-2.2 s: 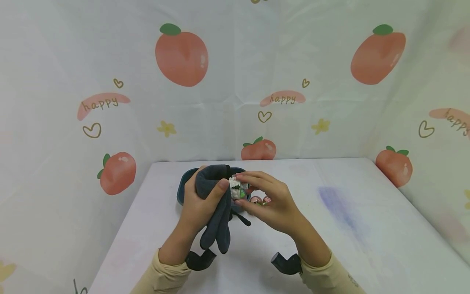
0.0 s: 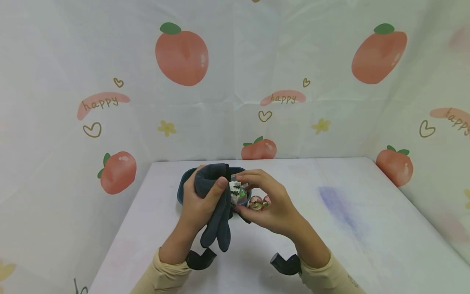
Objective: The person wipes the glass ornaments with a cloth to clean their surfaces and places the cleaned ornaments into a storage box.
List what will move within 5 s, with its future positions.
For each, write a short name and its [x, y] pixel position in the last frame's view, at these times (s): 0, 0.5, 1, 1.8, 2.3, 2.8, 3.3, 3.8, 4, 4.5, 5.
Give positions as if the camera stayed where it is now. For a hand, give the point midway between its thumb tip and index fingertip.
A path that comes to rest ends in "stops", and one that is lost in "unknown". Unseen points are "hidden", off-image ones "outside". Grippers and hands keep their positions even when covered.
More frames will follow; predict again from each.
small snow globe with white base: [233, 189] [233, 190] [235, 190] [255, 186] [251, 188] [247, 192] [242, 194] [238, 193] stops
left hand: [223, 176] [224, 177] [227, 180] [221, 176] [223, 177] [225, 178] [226, 179] [231, 182] [231, 181] [230, 182] [226, 180]
right hand: [235, 196] [234, 197] [237, 195] [253, 179] [248, 186] [241, 196] stops

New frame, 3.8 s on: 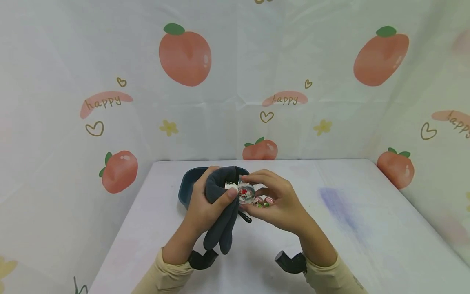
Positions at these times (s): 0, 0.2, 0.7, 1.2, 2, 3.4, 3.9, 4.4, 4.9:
dark blue-gray glove used as a cloth: [222, 204] [222, 204] [223, 206] [221, 204] [223, 206] [224, 206] [222, 205] [222, 204] [203, 195]
small snow globe with white base: [240, 193] [241, 193] [240, 192] [239, 191] [241, 189] [240, 189] [239, 189] [240, 191] [246, 178]
left hand: [233, 182] [233, 181] [233, 182] [228, 179] [231, 180] [232, 180] [229, 180] [229, 180] [204, 171]
right hand: [240, 196] [241, 199] [241, 196] [243, 197] [243, 190] [242, 191] [241, 196] [243, 192] [249, 180]

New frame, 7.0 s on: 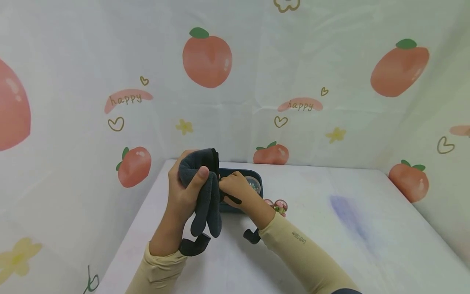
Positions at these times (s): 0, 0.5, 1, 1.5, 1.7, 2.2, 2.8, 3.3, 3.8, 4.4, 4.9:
dark blue-gray glove used as a cloth: [204, 188] [209, 187] [213, 189] [220, 192] [222, 193] [223, 193] [225, 194] [227, 195] [228, 195] [233, 198] [231, 199]
small snow globe with pink base: [281, 208] [281, 208] [281, 208] [281, 208] [283, 208] [283, 208] [287, 203] [287, 181] [274, 182] [265, 183] [261, 183]
left hand: [205, 162] [213, 163] [217, 164] [227, 169] [230, 170] [232, 170] [233, 172] [235, 172] [237, 173] stops
right hand: [216, 195] [238, 185] [274, 192] [279, 208] [280, 212] [280, 214] [282, 209] [278, 188] [266, 188] [253, 190] [252, 193]

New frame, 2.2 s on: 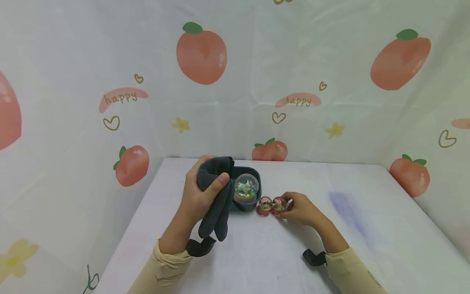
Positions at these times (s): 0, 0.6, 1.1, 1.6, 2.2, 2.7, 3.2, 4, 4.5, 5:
dark blue-gray glove used as a cloth: [217, 194] [219, 194] [220, 195] [221, 195] [226, 198] stops
small snow globe with pink base: [279, 207] [284, 202] [283, 182] [271, 185] [264, 187] [258, 187] [254, 182] [247, 181] [252, 184] [251, 183]
left hand: [225, 170] [226, 171] [228, 172] [230, 172] stops
right hand: [278, 212] [280, 207] [274, 186] [261, 187] [247, 190] [246, 193] [248, 189] stops

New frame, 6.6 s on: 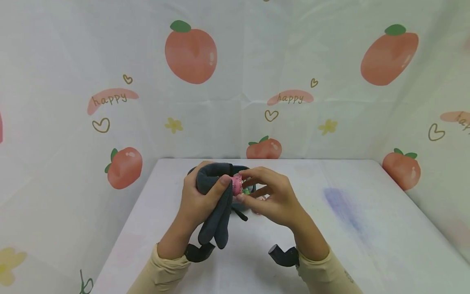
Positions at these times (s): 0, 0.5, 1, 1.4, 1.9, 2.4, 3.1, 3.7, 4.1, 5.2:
small snow globe with pink base: [234, 184] [233, 184] [234, 185] [232, 184] [234, 186] [233, 185] [235, 183] [251, 182] [248, 185] [239, 186]
right hand: [237, 191] [237, 190] [237, 191] [238, 191] [238, 191] [237, 191] [239, 185] [249, 174] [245, 188] [237, 190]

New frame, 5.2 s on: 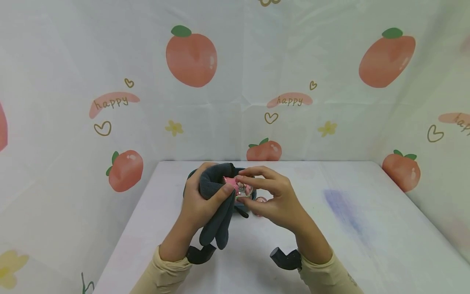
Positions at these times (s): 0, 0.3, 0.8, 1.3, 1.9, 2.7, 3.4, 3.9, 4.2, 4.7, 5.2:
left hand: [228, 179] [227, 177] [224, 178] [225, 178] [223, 177] [222, 175] [223, 177] [221, 175] [221, 176] [217, 173] [221, 176]

